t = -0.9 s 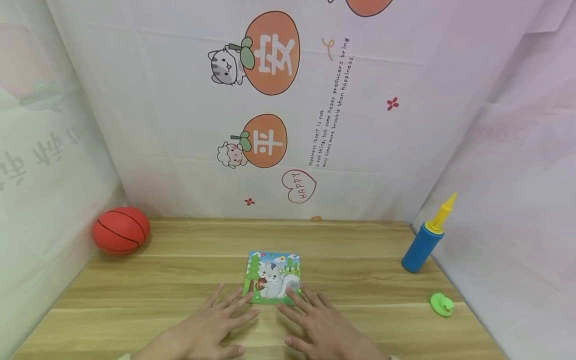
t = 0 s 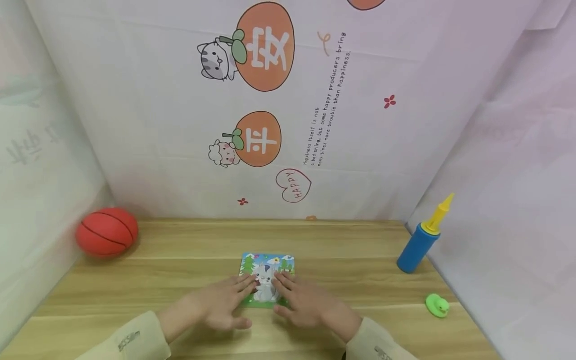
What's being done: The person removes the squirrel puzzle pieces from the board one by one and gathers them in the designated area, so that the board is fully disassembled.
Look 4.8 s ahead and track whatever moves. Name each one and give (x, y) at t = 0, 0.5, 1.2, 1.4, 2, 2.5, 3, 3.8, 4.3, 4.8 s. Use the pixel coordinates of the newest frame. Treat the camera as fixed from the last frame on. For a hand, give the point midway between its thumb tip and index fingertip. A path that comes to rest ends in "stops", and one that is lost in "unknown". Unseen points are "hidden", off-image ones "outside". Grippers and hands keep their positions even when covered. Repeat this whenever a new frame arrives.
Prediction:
squirrel puzzle board: (266, 280) (266, 280) (257, 302) (253, 311) (251, 325) stops
puzzle piece with small trees: (283, 265) (283, 265) (283, 265) (283, 265) (283, 265) (283, 265) (283, 265) (259, 292) (264, 292) (279, 279)
left hand: (261, 304) (258, 310) (249, 339) (245, 351) (243, 359) (258, 324) (255, 329) (256, 324) unknown
right hand: (277, 295) (274, 304) (268, 333) (265, 343) (263, 348) (272, 308) (273, 310) (272, 309) (270, 306) (289, 281)

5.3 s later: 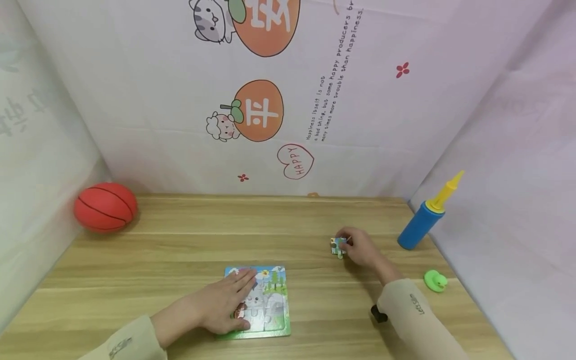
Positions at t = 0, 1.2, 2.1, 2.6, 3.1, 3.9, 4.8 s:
blue sky puzzle piece: (259, 279) (259, 279) (259, 279) (259, 279) (251, 275) (255, 272) (318, 248)
left hand: (259, 302) (259, 302) (258, 302) (250, 289) unknown
right hand: (342, 241) (350, 241) (258, 280) (257, 279) (259, 281) (270, 270) (327, 245)

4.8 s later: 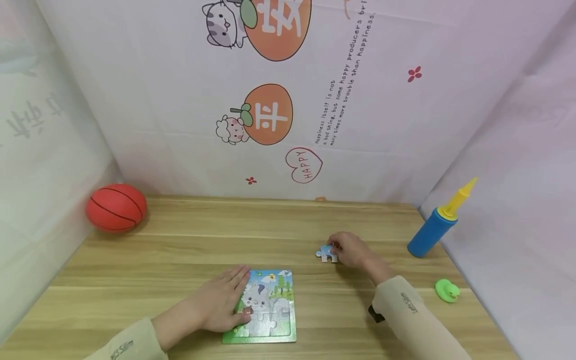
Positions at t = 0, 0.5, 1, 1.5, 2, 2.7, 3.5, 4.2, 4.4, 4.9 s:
green treetop puzzle piece: hidden hidden hidden (239, 283) (239, 283) (238, 282) (289, 247) (294, 251) stops
left hand: (256, 295) (256, 295) (256, 294) (251, 289) (244, 291) stops
right hand: (335, 249) (335, 252) (320, 247) (251, 280) (243, 286) (243, 286) (291, 244) (297, 247) (296, 248) (277, 284)

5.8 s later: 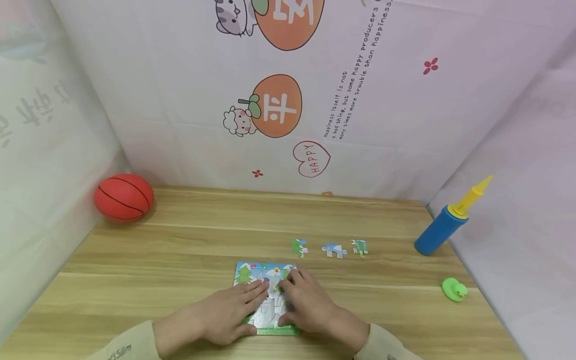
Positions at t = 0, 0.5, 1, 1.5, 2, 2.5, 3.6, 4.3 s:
squirrel tail puzzle piece: (280, 295) (278, 290) (295, 280) (361, 274) (364, 276) hidden (364, 277) (364, 277)
right hand: (283, 305) (283, 303) (306, 279) (364, 272) (368, 275) (327, 267) (268, 296) (273, 287)

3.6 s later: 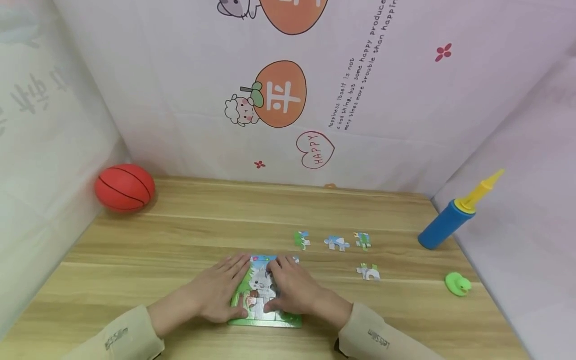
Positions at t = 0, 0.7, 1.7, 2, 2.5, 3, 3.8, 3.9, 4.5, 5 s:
squirrel face puzzle piece: (266, 285) (271, 283) (343, 280) stops
tree and squirrel puzzle piece: (248, 287) (248, 287) (248, 287) (248, 287) (248, 287) (248, 287) (251, 286) (263, 279) (307, 270) (305, 271)
right hand: (270, 290) (275, 281) (346, 270) (344, 268) (285, 272) (246, 292) (259, 286) (270, 280) (316, 268) (315, 266)

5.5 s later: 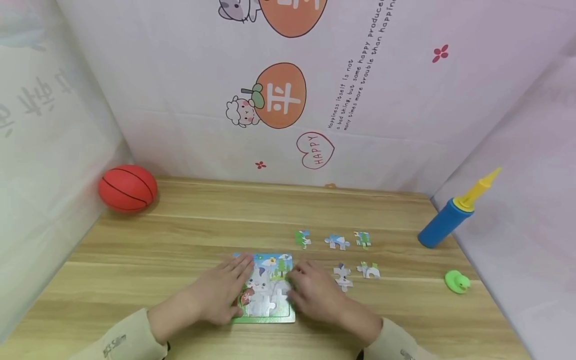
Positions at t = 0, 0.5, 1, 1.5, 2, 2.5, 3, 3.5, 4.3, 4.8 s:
gray and green corner puzzle piece: (280, 306) (280, 306) (279, 300) (297, 294) (382, 316) (385, 308) stops
left hand: (254, 288) (264, 280) unknown
right hand: (293, 284) (284, 303) (283, 302) (300, 296) (383, 307) (388, 300) (384, 299) unknown

